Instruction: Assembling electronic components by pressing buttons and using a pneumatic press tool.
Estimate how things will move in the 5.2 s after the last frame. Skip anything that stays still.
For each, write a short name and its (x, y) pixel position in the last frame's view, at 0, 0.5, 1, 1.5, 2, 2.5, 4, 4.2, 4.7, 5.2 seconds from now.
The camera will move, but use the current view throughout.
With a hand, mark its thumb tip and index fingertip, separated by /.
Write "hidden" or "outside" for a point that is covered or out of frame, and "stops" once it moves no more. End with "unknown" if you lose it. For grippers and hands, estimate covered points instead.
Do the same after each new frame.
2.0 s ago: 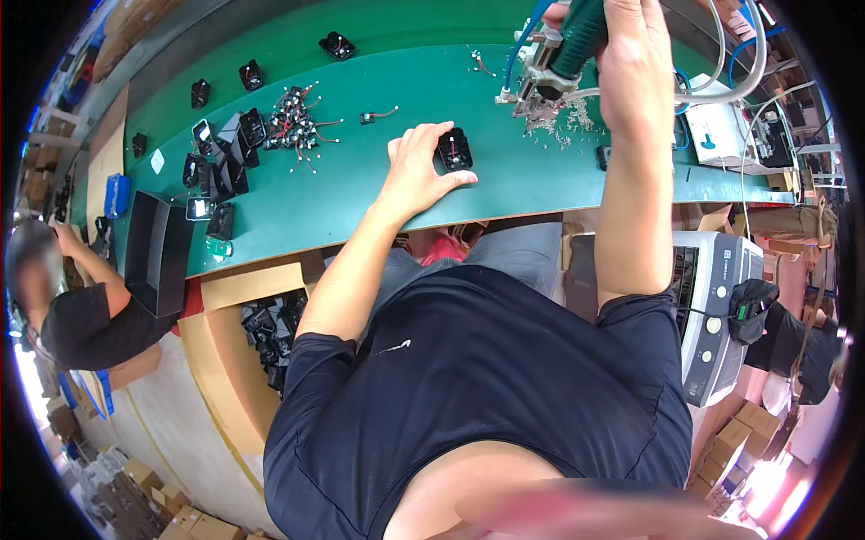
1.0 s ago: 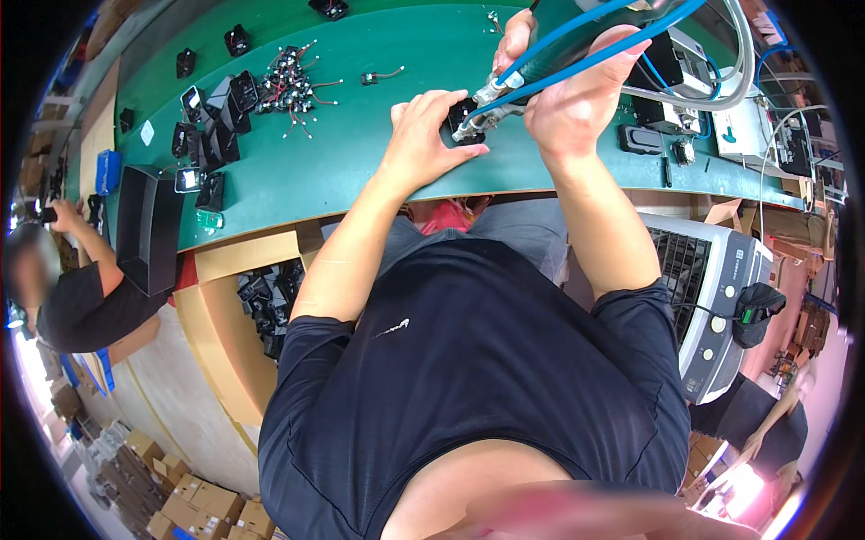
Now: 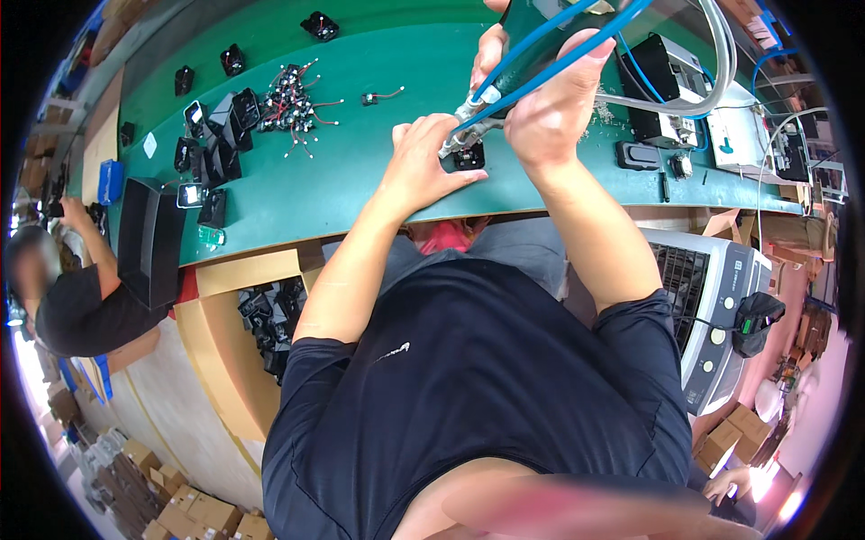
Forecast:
green pneumatic screwdriver: (541, 51) (527, 53) (691, 28) outside stops
black plastic housing: (466, 148) (464, 150) (405, 26) (340, 12) stops
black plastic housing: (246, 108) (246, 108) (246, 108) (246, 108) (252, 106) (299, 121) (457, 204) (459, 190) (424, 139) (424, 139)
small wired button switch: (372, 99) (372, 99) (372, 99) (372, 99) (383, 98) (411, 130) hidden (461, 201) hidden hidden
black plastic housing: hidden hidden hidden hidden (608, 169) (608, 169) (608, 169) (608, 169) (608, 169) (597, 184)
black plastic housing: hidden hidden hidden hidden (631, 164) (631, 164) (631, 164) (631, 164) (631, 164) (615, 174)
black plastic housing: hidden hidden hidden hidden (653, 149) (653, 149) (653, 149) (653, 149) (648, 150) (618, 158)
left hand: (482, 178)/(464, 120) (481, 179)/(462, 127) (421, 54)/(398, 12) (309, 56)/(302, 37) (263, 124)/(250, 84) (328, 140)/(299, 88) (449, 214)/(484, 166) (452, 207)/(479, 157) (536, 201)/(547, 156) (592, 176)/(587, 154)
right hand: (630, 54)/(502, 21) (585, 48)/(488, 13) outside (468, 115)/(464, 93) (398, 97)/(380, 95) (420, 139)/(417, 132) (459, 217)/(461, 202) (446, 256)/(453, 223) (646, 194)/(648, 137) (619, 171)/(618, 146)

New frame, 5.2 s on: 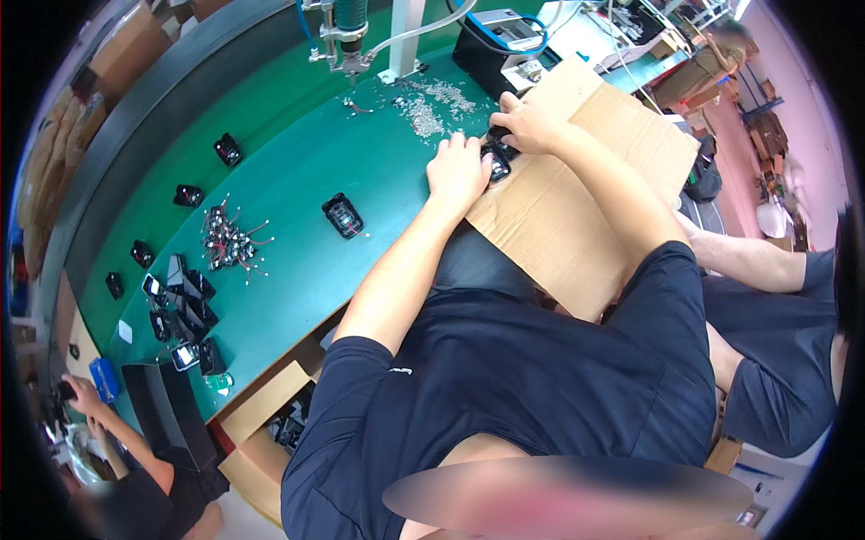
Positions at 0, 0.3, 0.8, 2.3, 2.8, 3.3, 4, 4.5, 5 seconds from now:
green pneumatic screwdriver: (350, 13) (350, 13) (350, 13) (386, 59) (397, 105) (391, 111) (368, 112) (379, 80) (448, 57)
black plastic housing: (343, 215) (343, 215) (343, 215) (357, 211) (356, 210) (355, 210) (353, 212) (334, 212) (226, 146)
black plastic housing: (480, 173) (484, 177) (287, 195) (261, 194) stops
black plastic housing: (495, 163) (495, 160) (291, 167) (279, 172) stops
black plastic housing: (506, 146) (507, 148) (374, 253) (308, 163) stops
black plastic housing: (500, 132) (508, 130) (379, 229) (329, 146) stops
left hand: (488, 160)/(474, 147) (490, 156)/(481, 145) (289, 163)/(282, 156) (385, 227)/(349, 189) (391, 229)/(363, 221) (393, 227)/(365, 221) (395, 231)/(348, 195) (374, 229)/(333, 188) (236, 158)/(222, 126)
right hand: (508, 141)/(495, 123) (508, 141)/(497, 123) (373, 231)/(355, 217) outside (479, 68)/(359, 94) (444, 78)/(337, 110) (444, 65)/(323, 99) (478, 10)/(358, 29) (499, 45)/(407, 54)

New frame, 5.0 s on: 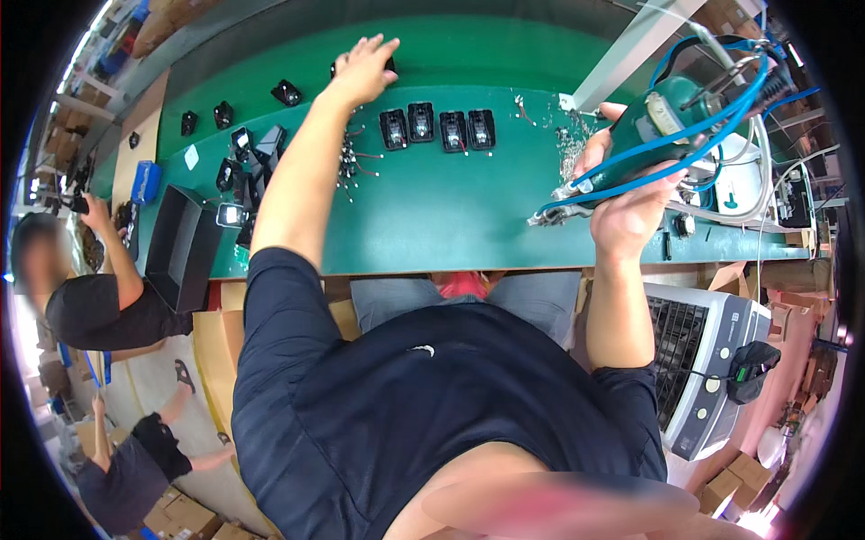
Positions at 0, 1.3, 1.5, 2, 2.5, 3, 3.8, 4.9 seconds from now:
green pneumatic screwdriver: (642, 142) (614, 138) (602, 131) (564, 140) (616, 149) (576, 150) (638, 124) (603, 131)
black plastic housing: (387, 65) (353, 98) stops
black plastic housing: (393, 130) (459, 196) (467, 189) (481, 206) (483, 204) (480, 204) (481, 199) (486, 192)
left hand: (387, 77)/(391, 41) (462, 232)/(445, 158) (486, 213)/(448, 156) (496, 228)/(483, 175) (499, 235)/(485, 178) (498, 235)/(484, 176) (494, 229)/(479, 206) (508, 220)/(500, 200)
right hand: (691, 171)/(605, 106) (682, 154)/(579, 91) (682, 125)/(592, 66) (659, 143)/(560, 79) (745, 160)/(617, 36) (657, 148)/(545, 90) (768, 111)/(640, 15) (695, 116)/(580, 54)

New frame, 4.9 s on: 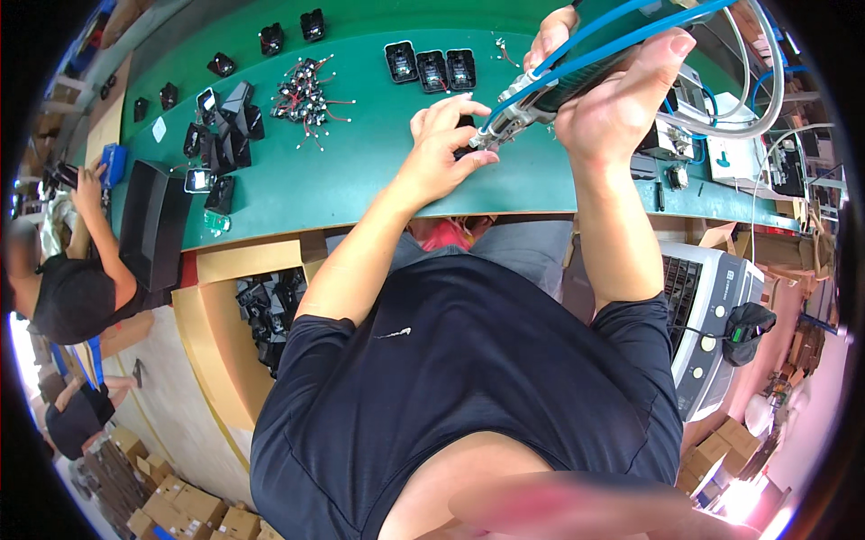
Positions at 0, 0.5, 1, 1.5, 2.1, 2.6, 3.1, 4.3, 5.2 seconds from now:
green pneumatic screwdriver: (595, 61) (645, 80) (624, 60) (547, 75) (538, 73) (559, 58) (519, 75) (515, 68) (652, 49)
black plastic housing: (466, 135) (461, 147) (459, 139) (457, 141) (458, 141) (458, 147) (460, 149) (464, 154) (356, 19)
left hand: (491, 165)/(482, 145) (490, 104)/(496, 77) (470, 169)/(461, 123) (473, 172)/(450, 150) (472, 169)/(450, 150) (471, 173)/(454, 122) (473, 177)/(456, 120) (471, 176)/(453, 116) (370, 42)/outside
right hand: (694, 52)/outside (714, 94)/(611, 31) (746, 43)/outside (638, 56)/(530, 5) (616, 58)/(514, 22) (724, 37)/outside (595, 51)/(499, 19) (566, 50)/outside (708, 57)/(610, 5)

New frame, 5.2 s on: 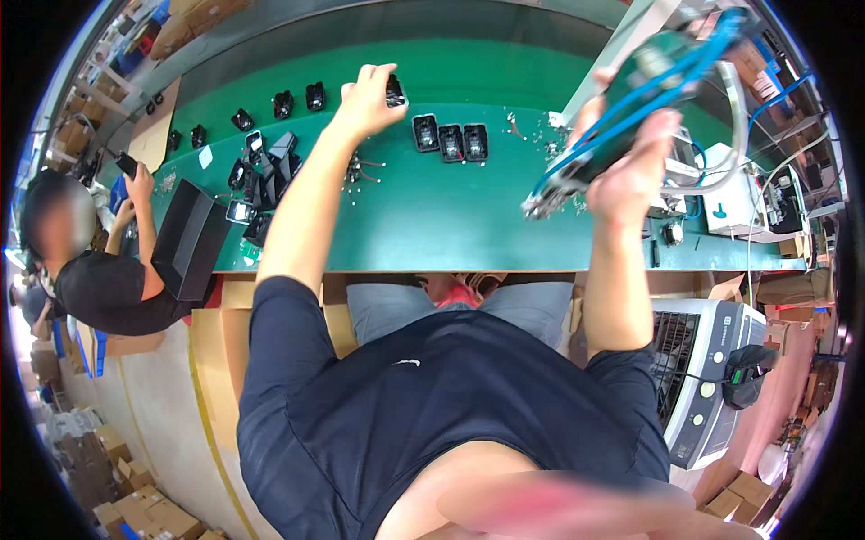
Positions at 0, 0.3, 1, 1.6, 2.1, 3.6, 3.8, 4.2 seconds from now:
green pneumatic screwdriver: (624, 115) (622, 146) (605, 131) (546, 150) (539, 146) (631, 118) (606, 133) (617, 138)
black plastic housing: (393, 90) (387, 86) (373, 89) stops
black plastic housing: (426, 132) (426, 132) (430, 173) (470, 216) (467, 217) (410, 96) (402, 81) (396, 79)
left hand: (403, 110)/(394, 68) (385, 98)/(391, 63) (447, 195)/(436, 145) (484, 248)/(473, 194) (480, 246)/(472, 191) (421, 116)/(408, 77) (407, 97)/(402, 63) (456, 173)/(451, 118)
right hand: (669, 112)/(592, 80) (639, 157)/(588, 123) (646, 139)/(574, 94) (602, 159)/(525, 117) (625, 124)/(534, 81) (705, 116)/(608, 57) (648, 138)/(583, 101) (654, 141)/(587, 103)

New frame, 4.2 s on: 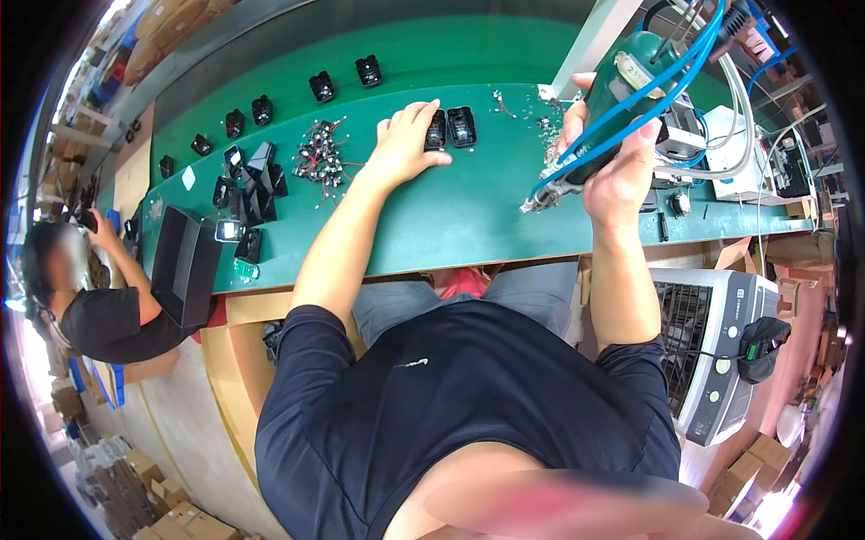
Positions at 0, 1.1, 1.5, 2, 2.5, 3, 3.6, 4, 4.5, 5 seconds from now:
green pneumatic screwdriver: (615, 115) (532, 146) (534, 146) (537, 140) (517, 145) (513, 141) (509, 143) (497, 145) (611, 105) (637, 126)
black plastic housing: (435, 130) (456, 220) (456, 216) (455, 214) (457, 211) (460, 220) (462, 220) (460, 216) (384, 70) (369, 73)
left hand: (445, 160)/(433, 102) (487, 241)/(466, 182) (489, 241)/(466, 182) (489, 240)/(465, 182) (491, 239)/(466, 182) (490, 246)/(469, 190) (489, 247)/(466, 192) (489, 242)/(465, 193) (403, 87)/(380, 55) (459, 157)/(454, 95)
right hand: (658, 119)/(577, 76) (617, 132)/(519, 74) (598, 139)/(496, 93) (615, 151)/(519, 84) (599, 125)/(493, 92) (594, 121)/(482, 88) (600, 129)/(478, 93) (544, 137)/(467, 104) (669, 100)/(576, 62) (673, 139)/(597, 93)

